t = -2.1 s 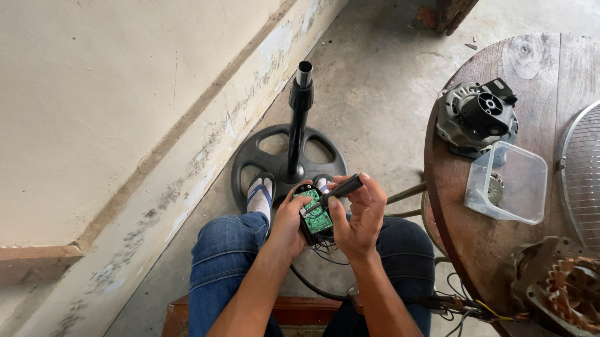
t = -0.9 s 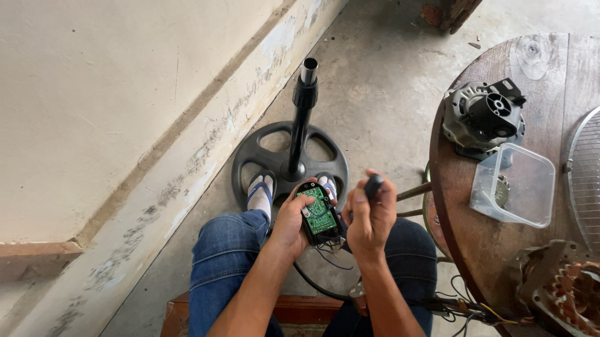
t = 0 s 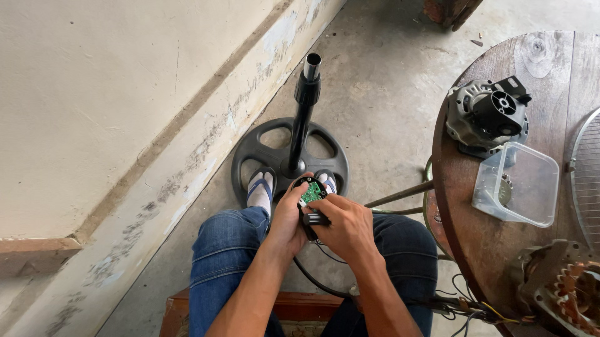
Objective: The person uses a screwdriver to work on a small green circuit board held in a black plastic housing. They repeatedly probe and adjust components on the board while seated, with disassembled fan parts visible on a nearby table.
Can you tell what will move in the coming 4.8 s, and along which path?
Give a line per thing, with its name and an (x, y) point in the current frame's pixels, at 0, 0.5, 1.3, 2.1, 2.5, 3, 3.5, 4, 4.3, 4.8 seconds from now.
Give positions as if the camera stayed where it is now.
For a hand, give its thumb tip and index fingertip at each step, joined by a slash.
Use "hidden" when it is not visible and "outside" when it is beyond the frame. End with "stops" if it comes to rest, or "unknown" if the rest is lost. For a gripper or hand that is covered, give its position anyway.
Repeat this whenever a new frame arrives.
green circuit board in black housing: (312, 197) (313, 208) (332, 209) (357, 223) (360, 230) (350, 234) (364, 230) (348, 217) (336, 215) (328, 217)
black-handled screwdriver: (317, 219) (340, 206) (403, 198) (535, 230) (529, 224) (508, 217) (548, 229) (467, 202) (401, 189) (379, 192)
small white plastic tab: (303, 203) (325, 194) (367, 178) (509, 192) (504, 194) (488, 195) hidden hidden hidden hidden
left hand: (303, 184)/(313, 176) (297, 178)/(313, 176) (304, 176)/(332, 176) (337, 185)/(359, 186) (342, 192)/(364, 193) (335, 194)/(352, 196) (344, 192)/(366, 193) (317, 180)/(352, 182) (312, 183)/(340, 179) (308, 183)/(331, 180)
right hand: (312, 218)/(311, 207) (322, 198)/(326, 195) (379, 184)/(376, 188) (525, 204)/(525, 207) (524, 202)/(524, 211) (508, 203)/(506, 209) (534, 198)/(554, 204) (459, 201)/(467, 169) (394, 186)/(426, 160) (368, 189)/(402, 176)

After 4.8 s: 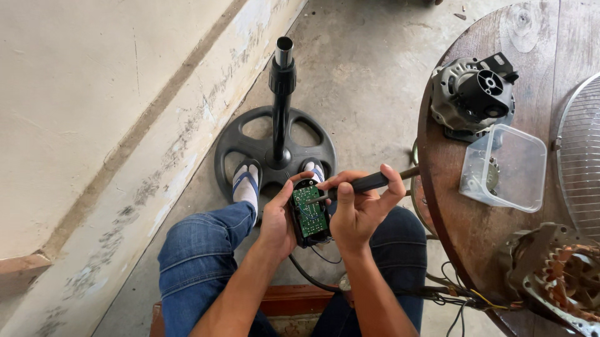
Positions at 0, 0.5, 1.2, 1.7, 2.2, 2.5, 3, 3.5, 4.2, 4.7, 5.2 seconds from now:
black-handled screwdriver: (356, 186) (348, 187) (331, 189) (324, 194) (320, 193) (321, 192) (318, 191) (317, 191) (319, 193) (315, 191) (314, 190)
left hand: (288, 179)/(311, 174) (290, 183)/(312, 177) (287, 183)/(310, 179) (288, 183)/(310, 182) (292, 184)/(313, 185) (290, 185)/(313, 185) (295, 186)/(319, 193) (295, 187)/(321, 191) stops
right hand: (344, 184)/(379, 168) (329, 186)/(365, 174) (330, 193)/(353, 173) (309, 199)/(340, 181) (312, 196)/(329, 177) (308, 196)/(330, 173) (314, 198)/(332, 175) (308, 198)/(326, 171) (303, 197)/(317, 186) (302, 197)/(311, 180) (301, 196)/(308, 179)

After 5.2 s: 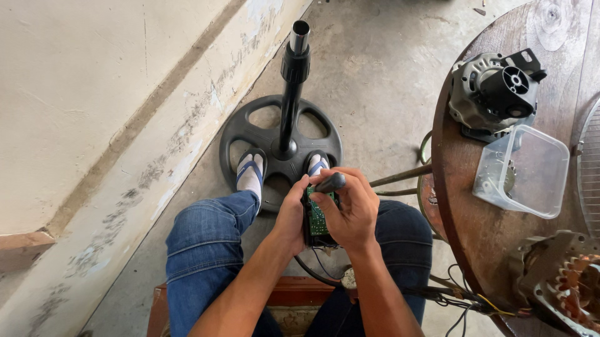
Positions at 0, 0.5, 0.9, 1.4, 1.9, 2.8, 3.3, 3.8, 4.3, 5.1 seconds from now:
green circuit board in black housing: (318, 217) (317, 214) (316, 210) (314, 209) (316, 207) (303, 193) (303, 187) (306, 188) (307, 189) (305, 195)
black-handled screwdriver: (329, 184) (331, 179) (332, 178) (333, 178) (338, 175) (359, 164) (353, 165) (356, 164) (357, 164) (344, 187)
left hand: (303, 176)/(330, 183) (303, 178)/(329, 182) (301, 180)/(324, 186) (298, 178)/(319, 188) (297, 177)/(321, 183) (298, 185)/(297, 151) (329, 216)/(293, 154) (314, 205)/(293, 149) (286, 192)/(291, 150) (297, 194)/(299, 156)
right hand: (315, 190)/(323, 172) (321, 186)/(330, 168) (321, 184)/(329, 168) (321, 184)/(329, 167) (329, 180)/(333, 160) (359, 164)/(386, 145) (364, 159)/(371, 145) (367, 159)/(374, 145) (366, 158)/(374, 145) (340, 187)/(380, 178)

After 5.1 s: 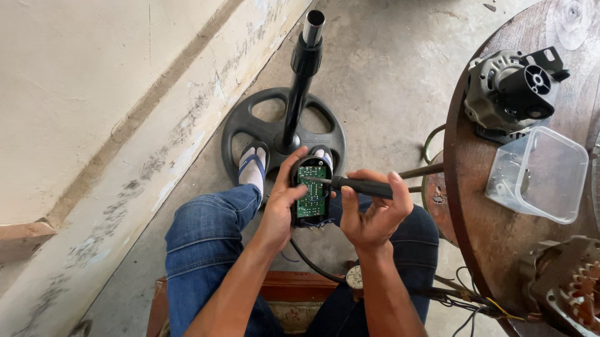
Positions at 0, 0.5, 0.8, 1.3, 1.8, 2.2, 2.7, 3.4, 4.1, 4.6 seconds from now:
green circuit board in black housing: (311, 191) (325, 204) stops
black-handled screwdriver: (352, 184) (349, 179) (350, 180) (344, 171) (345, 169) (345, 164) (340, 165) (336, 164) (342, 168) (345, 164)
left hand: (303, 191)/(306, 152) (308, 180)/(328, 165) (309, 178)/(331, 166) (308, 176)/(334, 168) (307, 176)/(334, 167) (305, 176)/(332, 164) (297, 176)/(327, 163) (302, 176)/(330, 162) stops
right hand: (348, 185)/(391, 177) (339, 186)/(375, 164) (333, 186)/(363, 170) (329, 181)/(345, 165) (325, 178)/(341, 157) (330, 177)/(344, 156) (324, 180)/(335, 162) (323, 178)/(331, 162) (322, 179)/(332, 162) (324, 177)/(337, 160)

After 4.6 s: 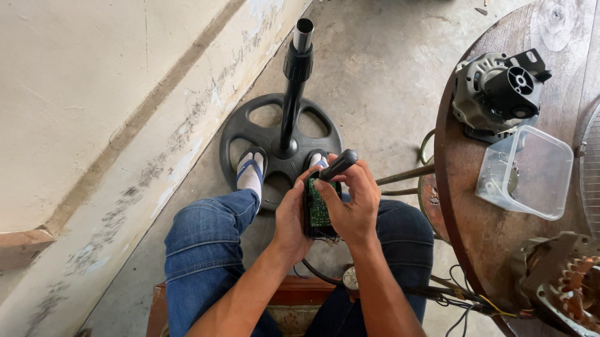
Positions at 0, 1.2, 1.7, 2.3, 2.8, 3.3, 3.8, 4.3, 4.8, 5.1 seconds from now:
green circuit board in black housing: (319, 206) (320, 202) (321, 202) (315, 209) (315, 208) (320, 201) (338, 203) (360, 212) (354, 217) (351, 220)
black-handled screwdriver: (337, 166) (349, 168) (367, 174) (324, 202) (325, 194) (345, 186) (436, 188) (586, 259) outside (587, 223)
small metal screw: hidden hidden hidden hidden hidden hidden (390, 171) (543, 186) hidden hidden
left hand: (297, 182)/(321, 168) (306, 186)/(320, 174) (306, 185)/(319, 173) (302, 184)/(318, 173) (300, 183)/(316, 171) (301, 182)/(318, 170) (320, 183)/(342, 175) (341, 191)/(367, 190) (337, 194)/(363, 196) (334, 197)/(360, 197)
right hand: (317, 179)/(329, 162) (334, 176)/(349, 153) (346, 176)/(357, 159) (318, 194)/(311, 178) (319, 192)/(314, 177) (321, 182)/(322, 180) (397, 177)/(394, 174) (539, 188)/(540, 194) (577, 196)/(580, 199) (575, 202)/(575, 201)

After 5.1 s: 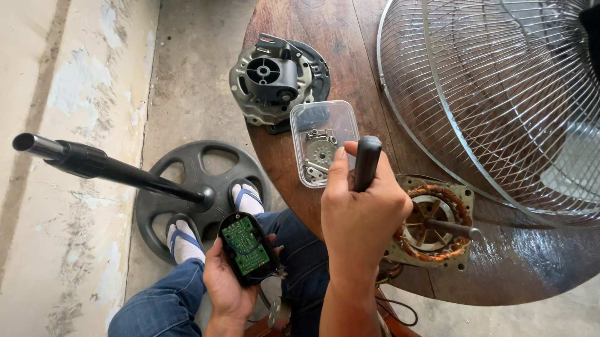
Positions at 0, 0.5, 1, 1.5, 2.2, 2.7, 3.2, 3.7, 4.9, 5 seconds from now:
green circuit board in black housing: (247, 248) (242, 239) (227, 237) (224, 236) (223, 237) (214, 241) stops
black-handled screwdriver: (366, 164) (279, 188) (225, 191) (219, 196) (205, 208) stops
left hand: (217, 240)/(247, 222) (211, 232)/(237, 215) (203, 234)/(214, 212) (200, 234)/(209, 210) (203, 233)/(211, 212) (193, 239)/(201, 216) stops
right hand: (344, 153)/(349, 150) (255, 198)/(262, 155) (213, 201)/(217, 176) (206, 202)/(218, 178) (201, 217)/(210, 187) (204, 213)/(211, 184) (211, 208)/(223, 186) (211, 209)/(224, 189) stops

